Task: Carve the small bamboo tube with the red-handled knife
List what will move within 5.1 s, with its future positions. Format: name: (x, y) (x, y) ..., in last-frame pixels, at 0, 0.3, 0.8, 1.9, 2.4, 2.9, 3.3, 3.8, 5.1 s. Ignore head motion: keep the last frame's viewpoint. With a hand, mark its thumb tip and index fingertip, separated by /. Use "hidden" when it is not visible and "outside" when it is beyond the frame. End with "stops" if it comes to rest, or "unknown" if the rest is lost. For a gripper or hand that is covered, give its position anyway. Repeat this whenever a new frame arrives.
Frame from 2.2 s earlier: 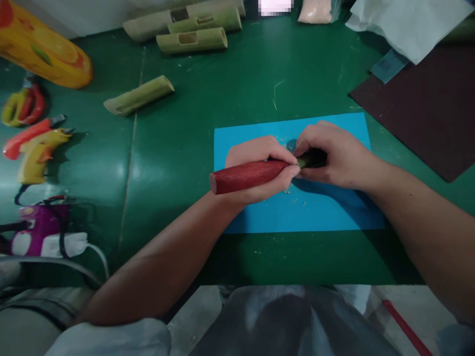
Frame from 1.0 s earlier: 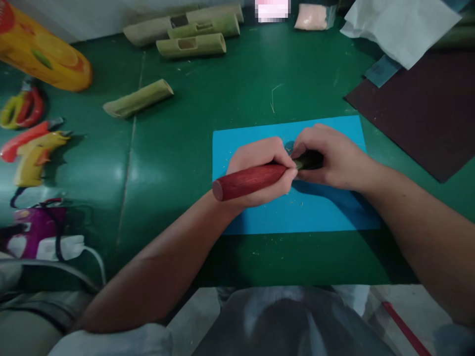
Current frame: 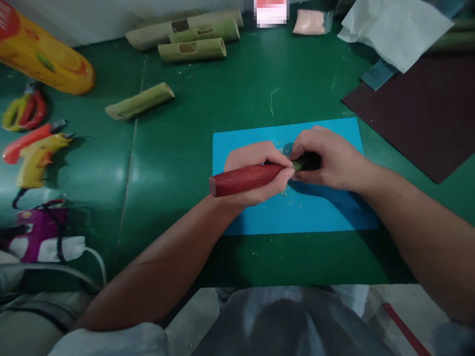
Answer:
red-handled carving knife: (252, 178) (251, 182) (230, 172) (242, 171) (279, 180) (373, 105) (353, 120) (342, 128) (332, 143)
small dark green bamboo tube: (301, 164) (299, 165) (293, 167) (292, 153) (293, 152) (294, 152) (296, 160) (297, 165) (293, 168)
left hand: (293, 171)/(291, 174) (290, 172)/(281, 179) (276, 160)/(271, 168) (277, 151)/(249, 120) (282, 163)/(289, 130) (279, 163)/(275, 151) (281, 170)/(276, 154) (280, 174)/(281, 161) (275, 174)/(279, 149)
right hand: (290, 174)/(295, 165) (292, 174)/(296, 165) (292, 174)/(295, 165) (286, 177)/(280, 133) (275, 181)/(264, 155) (333, 111)/(353, 102) (315, 132)/(335, 111) (322, 129)/(326, 112) (309, 150)/(314, 131)

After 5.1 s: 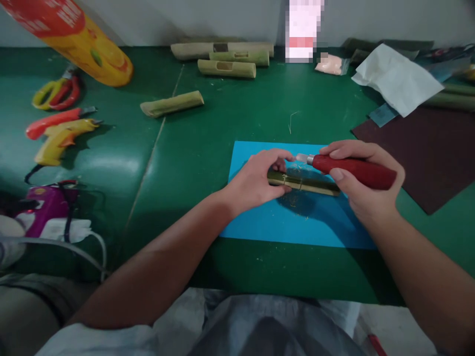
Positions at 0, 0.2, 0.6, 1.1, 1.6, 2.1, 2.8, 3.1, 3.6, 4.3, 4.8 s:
red-handled carving knife: (347, 169) (340, 175) (335, 178) (334, 182) (333, 184) (339, 185) (334, 183) (330, 184) (330, 186) (332, 181) (333, 182)
left hand: (285, 187)/(293, 164) (288, 186)/(291, 161) (286, 188)/(297, 149) (287, 190)/(298, 154) (286, 189)/(299, 157) (288, 188)/(302, 165) (291, 187)/(303, 162) (293, 188)/(303, 163) (292, 189)/(304, 167) stops
right hand: (326, 172)/(333, 157) (319, 183)/(328, 164) (312, 185)/(318, 170) (306, 193)/(311, 175) (306, 189)/(309, 180) (308, 187)/(312, 183) (304, 187)/(306, 178) stops

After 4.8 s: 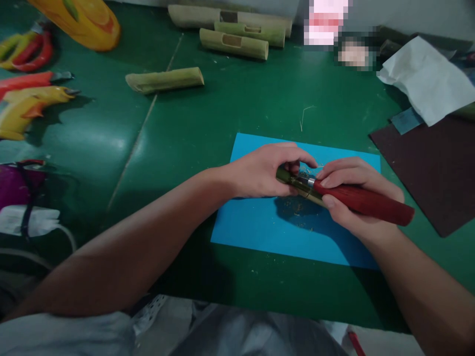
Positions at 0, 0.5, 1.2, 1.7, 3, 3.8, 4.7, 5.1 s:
red-handled carving knife: (355, 199) (357, 197) (373, 200) (359, 198) (365, 199) (376, 203) (366, 207) (367, 208)
left hand: (302, 195)/(315, 174) (300, 194)/(315, 174) (298, 191)/(315, 173) (301, 195)/(316, 174) (301, 194)/(316, 175) (298, 194)/(317, 175) (300, 191)/(318, 175) (293, 195)/(305, 187)
right hand: (319, 196)/(322, 191) (320, 196)/(323, 190) (332, 190)/(335, 192) (317, 200)/(324, 190) (317, 194)/(323, 190) (323, 195)/(330, 191) (317, 203)/(321, 198) (316, 202)/(321, 198)

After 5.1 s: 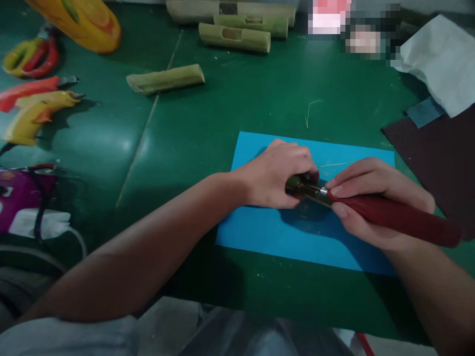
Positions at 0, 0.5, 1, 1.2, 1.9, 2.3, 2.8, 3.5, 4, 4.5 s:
red-handled carving knife: (384, 212) (383, 209) (389, 216) (390, 212) (389, 211) (392, 215) (390, 219) (387, 213) (391, 213) (420, 184)
small dark green bamboo tube: (315, 195) (316, 194) (318, 194) (318, 193) (321, 194) (322, 193) (323, 193) (318, 192) (323, 192) (329, 194)
left hand: (300, 195)/(311, 186) (307, 196)/(309, 186) (307, 196)/(308, 186) (306, 197)/(308, 185) (309, 195)/(311, 185) (310, 197)/(311, 184) (312, 198)/(312, 186) (310, 191)/(305, 183) stops
right hand: (326, 204)/(331, 201) (328, 201)/(333, 201) (330, 202)/(335, 205) (332, 200)/(336, 201) (330, 199)/(334, 199) (333, 197)/(333, 198) (336, 200)/(335, 200) (319, 205)/(327, 171) (319, 197)/(322, 197) (415, 154)/(374, 172)

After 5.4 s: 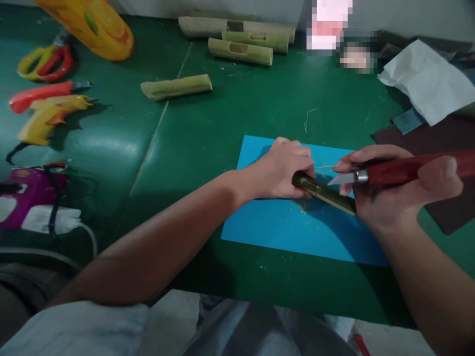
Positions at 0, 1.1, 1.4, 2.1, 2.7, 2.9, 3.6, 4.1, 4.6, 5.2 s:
red-handled carving knife: (402, 170) (413, 168) (412, 168) (414, 170) (466, 181) (472, 179) (454, 177) (397, 163) (388, 191) (365, 201)
small dark green bamboo tube: (326, 193) (322, 192) (322, 193) (322, 193) (320, 191) (317, 191) (316, 190) (324, 193) (323, 194) (317, 192)
right hand: (438, 161)/(352, 164) (439, 160)/(350, 152) (428, 157)/(352, 151) (431, 162)/(349, 161) outside/(450, 211) outside/(453, 196) outside/(359, 169) (368, 148)/(356, 159) (338, 184)/(340, 179) (319, 197)/(323, 190)

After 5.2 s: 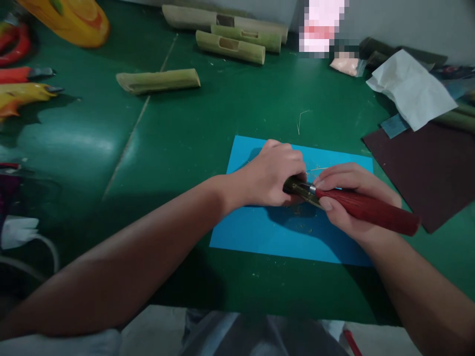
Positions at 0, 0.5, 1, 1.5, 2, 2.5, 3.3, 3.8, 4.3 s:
red-handled carving knife: (358, 206) (364, 208) (375, 211) (364, 209) (379, 208) (361, 206) (365, 202) (372, 196) (364, 195)
right hand: (313, 201)/(316, 194) (312, 199)/(319, 199) (328, 197)/(330, 196) (317, 197)/(321, 198) (329, 195)/(332, 193) (313, 201)/(322, 194) (331, 195)/(333, 199) (337, 190)/(326, 191) (327, 187)/(323, 192)

